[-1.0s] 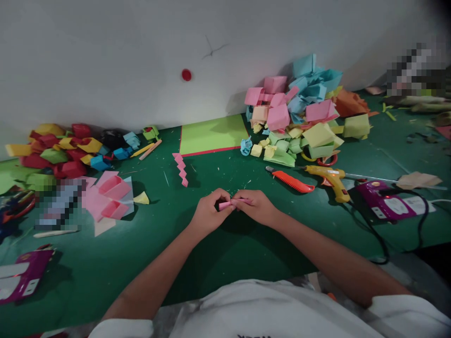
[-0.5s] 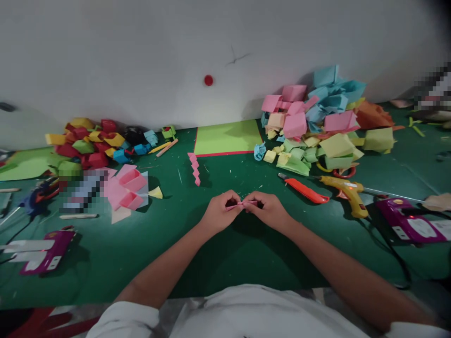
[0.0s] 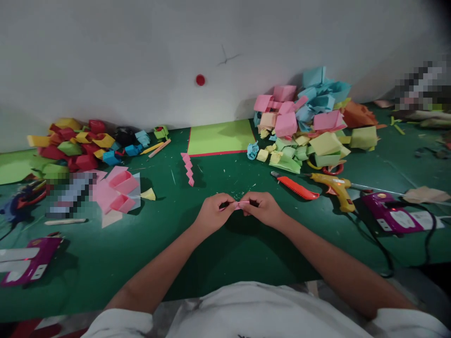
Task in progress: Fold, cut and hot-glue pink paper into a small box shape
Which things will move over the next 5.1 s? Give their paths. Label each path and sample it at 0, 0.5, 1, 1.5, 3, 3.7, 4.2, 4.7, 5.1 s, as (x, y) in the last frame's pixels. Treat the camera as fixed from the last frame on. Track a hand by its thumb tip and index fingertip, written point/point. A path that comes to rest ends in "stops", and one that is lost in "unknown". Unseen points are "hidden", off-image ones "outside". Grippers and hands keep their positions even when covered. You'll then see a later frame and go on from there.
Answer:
right hand: (238, 204)/(241, 210) (240, 203)/(240, 208) (242, 199)/(243, 203) (241, 208)/(242, 213) (239, 208)/(239, 207) (245, 198)/(244, 198) (241, 204)/(240, 204) (241, 204)/(242, 208) (241, 201)/(240, 205)

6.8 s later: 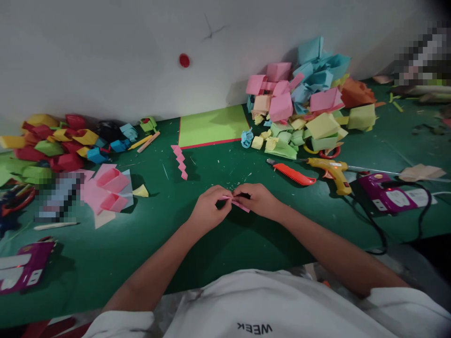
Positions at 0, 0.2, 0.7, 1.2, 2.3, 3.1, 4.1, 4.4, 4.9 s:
folded pink paper strip: (234, 201) (232, 197) (228, 194) (230, 195) (230, 191) (233, 193) (236, 191) (235, 193) (233, 189)
left hand: (228, 199)/(233, 199) (228, 196)/(231, 197) (228, 195)/(229, 195) (230, 196)/(229, 199) (228, 193)/(228, 194) (231, 195)/(232, 196) (232, 191)/(230, 193) (231, 192)/(232, 196) (225, 191)/(226, 193)
right hand: (234, 197)/(232, 200) (231, 195)/(232, 199) (232, 193)/(232, 200) (233, 193)/(230, 198) (234, 193)/(234, 193) (235, 193)/(232, 195) (234, 195)/(232, 193) (234, 195)/(234, 196) (239, 188)/(240, 191)

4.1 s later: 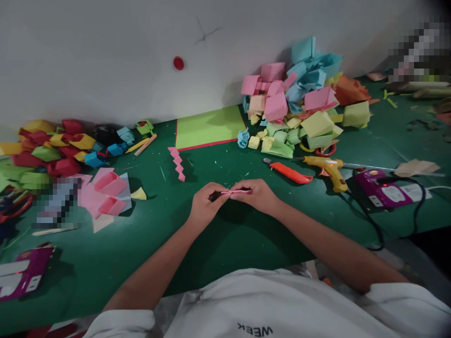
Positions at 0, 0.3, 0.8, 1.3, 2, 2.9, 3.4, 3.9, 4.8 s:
folded pink paper strip: (233, 192) (232, 193) (230, 190) (226, 198) (230, 198) (229, 197) (229, 199) (228, 198) (229, 194)
left hand: (229, 192)/(227, 193) (228, 193)/(229, 197) (222, 192)/(223, 194) (228, 197)/(230, 198) (226, 197)/(228, 202) (227, 196)/(227, 200) (227, 199)/(231, 201) (227, 205)/(235, 199) (227, 195)/(229, 195)
right hand: (231, 196)/(230, 194) (231, 195)/(231, 196) (236, 188)/(237, 191) (232, 195)/(236, 197) (230, 201)/(232, 201) (233, 198)/(234, 201) stops

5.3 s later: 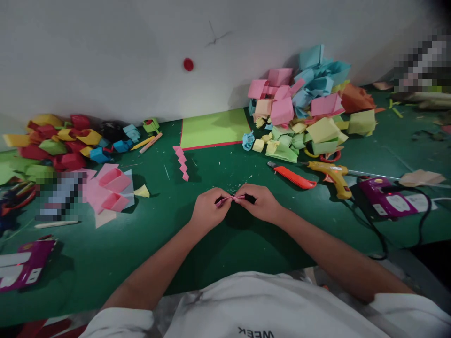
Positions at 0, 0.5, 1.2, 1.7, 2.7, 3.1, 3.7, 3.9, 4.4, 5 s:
left hand: (228, 198)/(230, 201) (230, 198)/(234, 200) (231, 198)/(233, 200) (233, 199)/(235, 203) (232, 200)/(237, 199) (234, 199)/(237, 199) (235, 207)/(240, 200) (232, 205)/(239, 192) (232, 206)/(232, 182) (233, 207)/(235, 202)

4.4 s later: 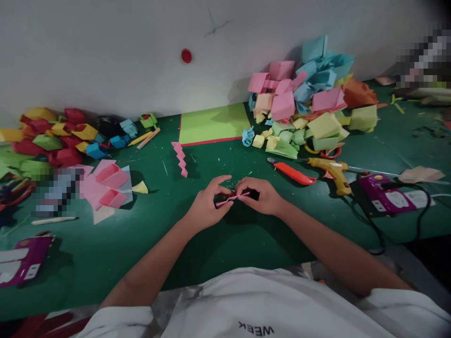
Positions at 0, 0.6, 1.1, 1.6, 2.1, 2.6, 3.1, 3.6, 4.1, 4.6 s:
left hand: (231, 202)/(231, 179) (232, 203)/(234, 198) (234, 201)/(233, 201) (232, 200)/(232, 200) (230, 197)/(232, 198) (233, 204)/(231, 196) (229, 200)/(233, 194) (225, 195)/(230, 192) stops
right hand: (238, 197)/(238, 197) (241, 194)/(242, 196) (240, 196)/(241, 198) (242, 200)/(240, 201) (243, 198)/(242, 202) (246, 194)/(237, 197) (247, 195)/(238, 189) (246, 192)/(233, 178) stops

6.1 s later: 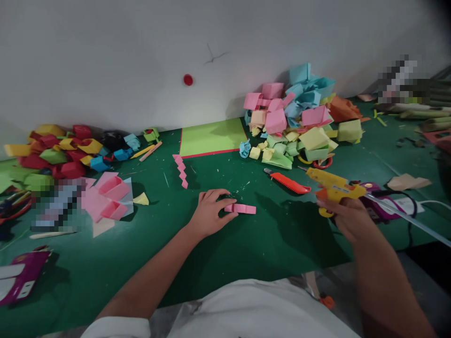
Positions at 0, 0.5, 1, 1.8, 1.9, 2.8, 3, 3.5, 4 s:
yellow hot glue gun: (337, 188) (282, 207) (268, 207) (262, 210) stops
left hand: (234, 212)/(236, 202) (232, 212)/(235, 204) (232, 213)/(233, 205) (229, 213)/(229, 210) stops
right hand: (315, 200)/(319, 190) (273, 216)/(273, 209) (261, 212)/(265, 212) (262, 215)/(270, 219) (261, 215)/(269, 219) (261, 215)/(271, 220) stops

